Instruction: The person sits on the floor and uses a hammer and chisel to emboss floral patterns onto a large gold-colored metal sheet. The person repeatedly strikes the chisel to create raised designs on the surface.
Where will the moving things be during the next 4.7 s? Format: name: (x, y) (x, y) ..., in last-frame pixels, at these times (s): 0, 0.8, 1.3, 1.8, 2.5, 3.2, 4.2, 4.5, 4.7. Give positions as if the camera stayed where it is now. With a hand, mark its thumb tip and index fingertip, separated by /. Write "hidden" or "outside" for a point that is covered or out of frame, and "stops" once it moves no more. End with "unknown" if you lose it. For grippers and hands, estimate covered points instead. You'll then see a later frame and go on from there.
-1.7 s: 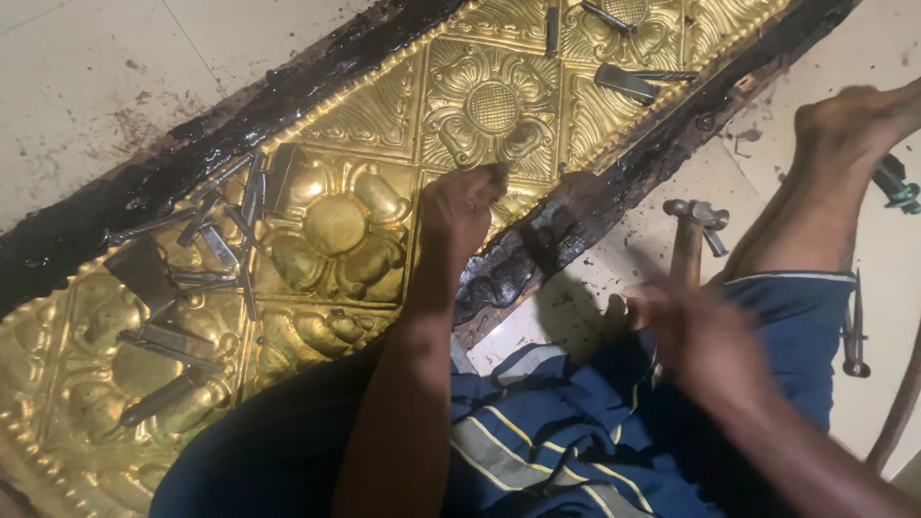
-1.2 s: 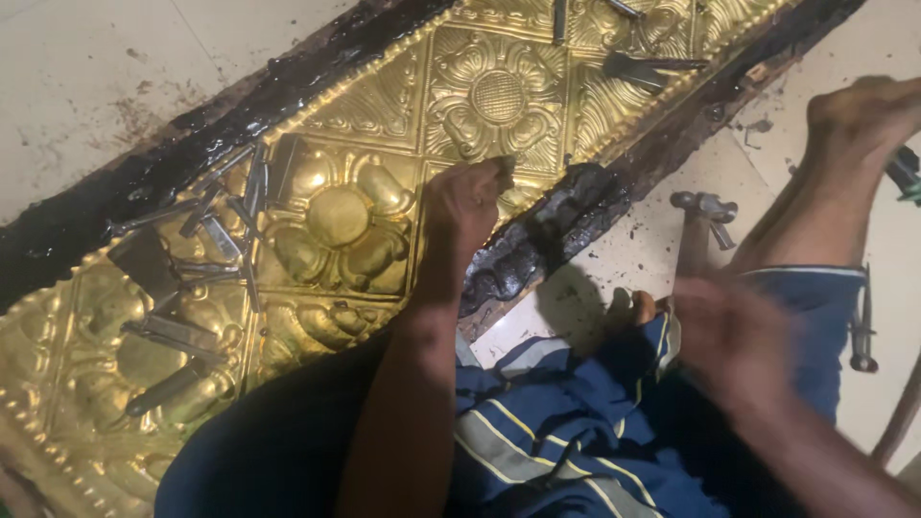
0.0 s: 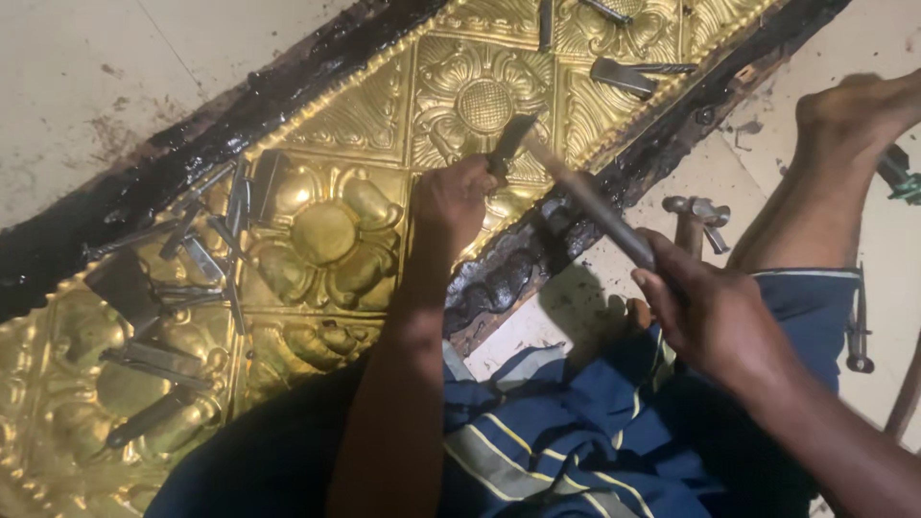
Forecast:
cross-peen hammer with dark wooden handle: (590, 199) (576, 312) (584, 333) (573, 337) (545, 306) (543, 297) (570, 311) stops
thin nail-like steel punch: (497, 167) (333, 88) (370, 269) (298, 286) (216, 305) stops
dark twisted steel chisel: (662, 68) (662, 68) (662, 68) (662, 68) (662, 68) (662, 68) (662, 68) (638, 27) (690, 21)
slender flat steel chisel: (155, 370) (155, 370) (155, 370) (155, 370) hidden hidden (95, 338) (69, 338) (50, 337)
left hand: (484, 174)/(495, 170) (360, 97)/(360, 81) (386, 282)/(382, 260) (262, 284)/(270, 274) (11, 297)/outside (121, 339)/(45, 337) (101, 362)/(53, 352) (146, 306)/(138, 292) (178, 320)/(164, 281)
right hand: (647, 278)/(654, 230) (604, 371)/(587, 359) (600, 373)/(586, 384) (595, 366)/(588, 388) (569, 356)/(559, 348) (569, 347)/(563, 343) (660, 130)/(676, 108) (652, 57)/(651, 21) (679, 63)/(685, 59)

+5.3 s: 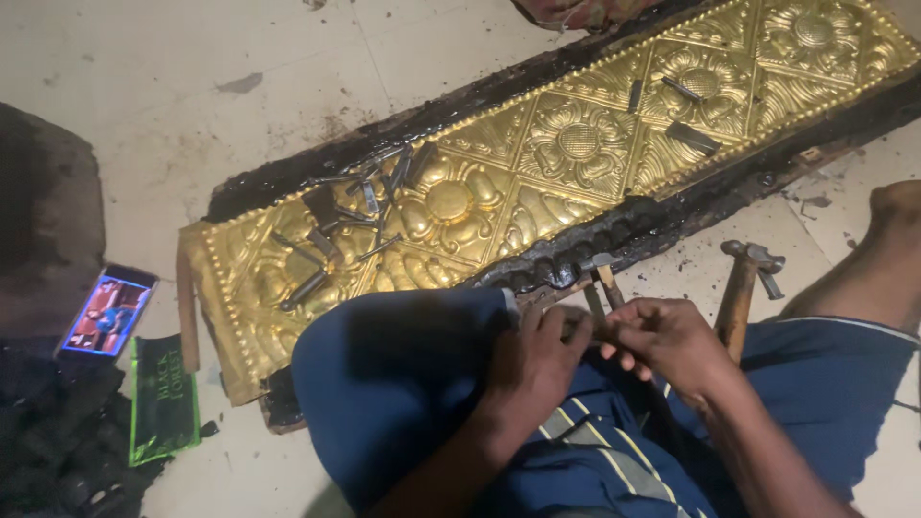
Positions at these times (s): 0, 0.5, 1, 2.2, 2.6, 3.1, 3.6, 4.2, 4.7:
cross-peen hammer with dark wooden handle: (616, 295) (619, 314) (621, 326) (600, 261) (562, 240) (553, 249) (558, 257) (547, 276) (642, 287)
dark twisted steel chisel: (593, 331) (463, 266) (445, 244) (482, 225) (489, 228) (489, 227) (491, 235) (491, 257) hidden
left hand: (570, 347)/(588, 318) (471, 268)/(473, 245) (464, 253)/(455, 238) (482, 235)/(485, 230) (487, 240)/(488, 233) (479, 237)/(488, 233) (485, 239)/(489, 229) (479, 245)/(493, 237) (499, 277)/(505, 266)
right hand: (613, 328)/(607, 330) (617, 337)/(634, 304) (626, 347)/(616, 342) (620, 337)/(627, 299) (605, 323)/(604, 273) (599, 326)/(597, 270) (597, 317)/(600, 278) (585, 325)/(590, 287) (664, 359)/(654, 357)

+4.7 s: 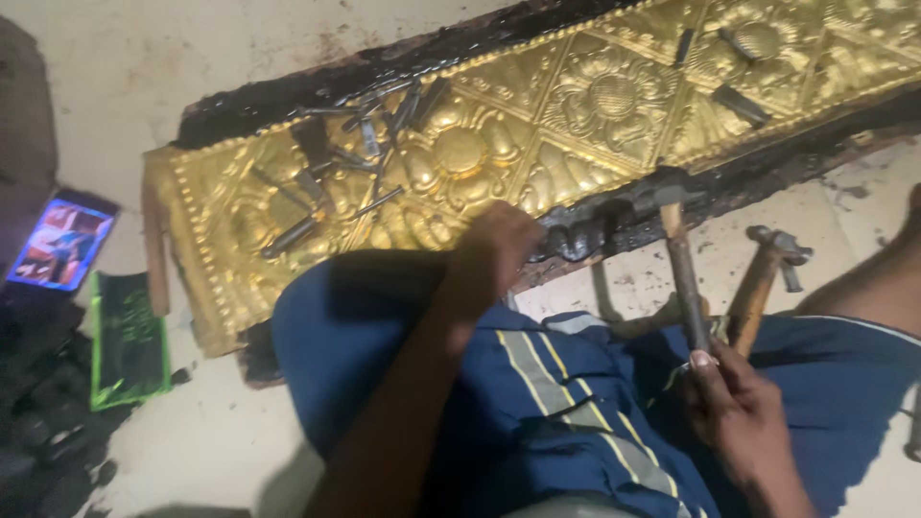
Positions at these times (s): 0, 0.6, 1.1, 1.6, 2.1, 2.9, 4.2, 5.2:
cross-peen hammer with dark wooden handle: (684, 276) (631, 282) (643, 284) (637, 289) (648, 264) (605, 211) (642, 192) (622, 217)
dark twisted steel chisel: hidden hidden (461, 188) (483, 172) (522, 194) (521, 190) (528, 184) (542, 184)
left hand: (527, 250)/(536, 238) (505, 258)/(510, 258) (461, 195)/(466, 154) (498, 177)/(494, 161) (525, 201)/(522, 195) (518, 202)/(525, 193) (531, 190)/(527, 192) (530, 195)/(532, 177)
right hand: (696, 357)/(683, 351) (645, 342)/(636, 355) (657, 343)/(647, 355) (654, 345)/(639, 352) (672, 339)/(671, 307) (654, 312)/(660, 249) (690, 295)/(703, 241) (661, 283)/(664, 233)

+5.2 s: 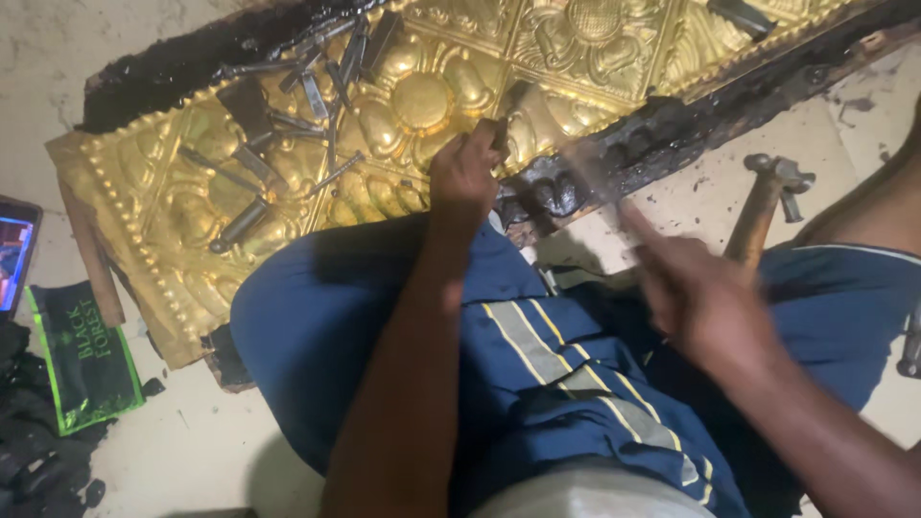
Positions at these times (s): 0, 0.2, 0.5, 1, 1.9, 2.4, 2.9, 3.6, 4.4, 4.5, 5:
cross-peen hammer with dark wooden handle: (593, 176) (675, 140) (869, 190) (884, 145) (602, 197) (676, 178) (668, 187) (617, 205) (711, 200) (872, 279) (912, 287)
dark twisted steel chisel: (498, 137) (498, 133) (502, 134) (497, 137) (510, 151) (513, 143) (476, 124) (486, 149) (498, 154) stops
left hand: (486, 151)/(486, 130) (477, 150)/(482, 126) (486, 147)/(495, 127) (502, 145)/(500, 135) (507, 158)/(507, 140) (507, 153)/(503, 153) (485, 145)/(484, 129) (498, 157)/(493, 157) (490, 165)/(493, 160) stops
right hand: (641, 249)/(643, 192) (702, 257)/(729, 203) (783, 266)/(842, 198) (810, 272)/(889, 201) (644, 289)/(653, 237) (697, 282)/(724, 229) (680, 303)/(700, 254) (652, 317)/(670, 261) (714, 301)/(729, 235) (753, 321)/(798, 243) (685, 308)/(702, 242)

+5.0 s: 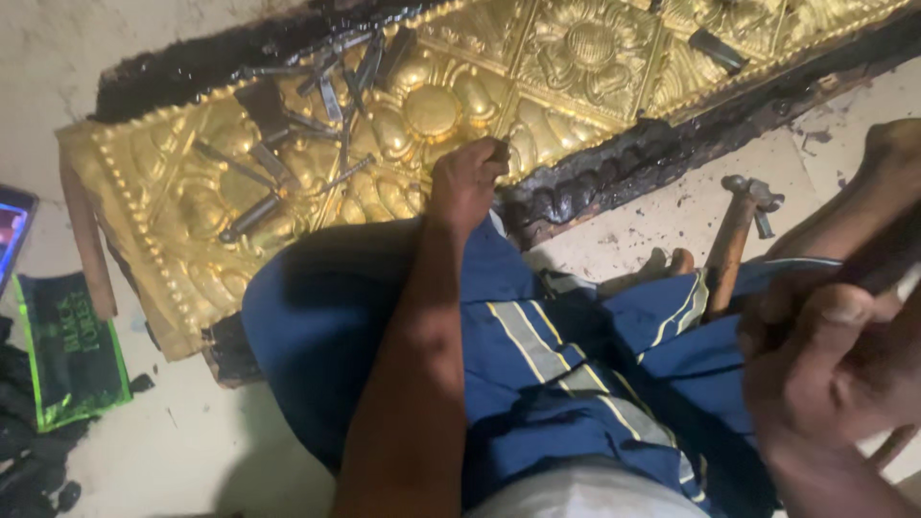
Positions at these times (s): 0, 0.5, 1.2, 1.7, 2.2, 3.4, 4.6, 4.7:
cross-peen hammer with dark wooden handle: (881, 262) (815, 123) (671, 157) (603, 211) (585, 210) (779, 207) (714, 164) (779, 139)
dark twisted steel chisel: (501, 151) (497, 147) (490, 149) (494, 159) (497, 159) (609, 78) (628, 111) (634, 100)
left hand: (498, 159)/(499, 157) (503, 157)/(495, 152) (496, 162)/(484, 159) (502, 160)/(488, 162) (500, 168)/(511, 167) (614, 91)/(610, 94) (620, 114)/(628, 119) (619, 108)/(627, 110)
right hand: (682, 286)/(698, 226) (769, 264)/(813, 197) (692, 278)/(719, 226) (636, 293)/(638, 234) (659, 293)/(663, 239) (755, 287)/(784, 246) (748, 251)/(771, 211) (776, 239)/(809, 193)

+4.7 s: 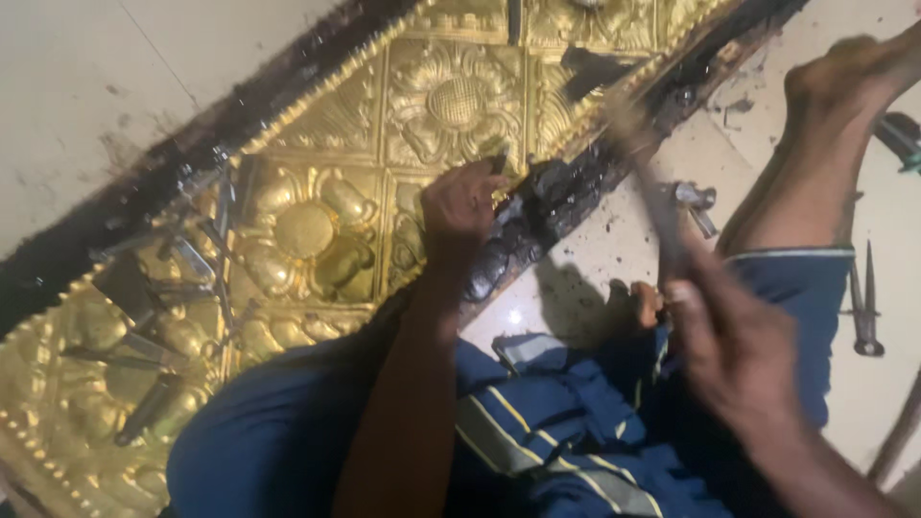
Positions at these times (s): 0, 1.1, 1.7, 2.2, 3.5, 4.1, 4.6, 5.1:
cross-peen hammer with dark wooden handle: (648, 180) (627, 182) (560, 188) (592, 205) (599, 199) (656, 183) (712, 167) hidden
dark twisted steel chisel: (497, 165) (480, 169) (480, 165) (476, 182) (484, 169) (494, 167) (482, 155) (501, 159)
right hand: (679, 288)/(696, 230) (682, 294)/(691, 230) (632, 279)/(615, 211) (666, 304)/(653, 248) (656, 279)/(658, 228) (765, 277)/(786, 218) (732, 286)/(760, 226) (696, 189)/(716, 134)

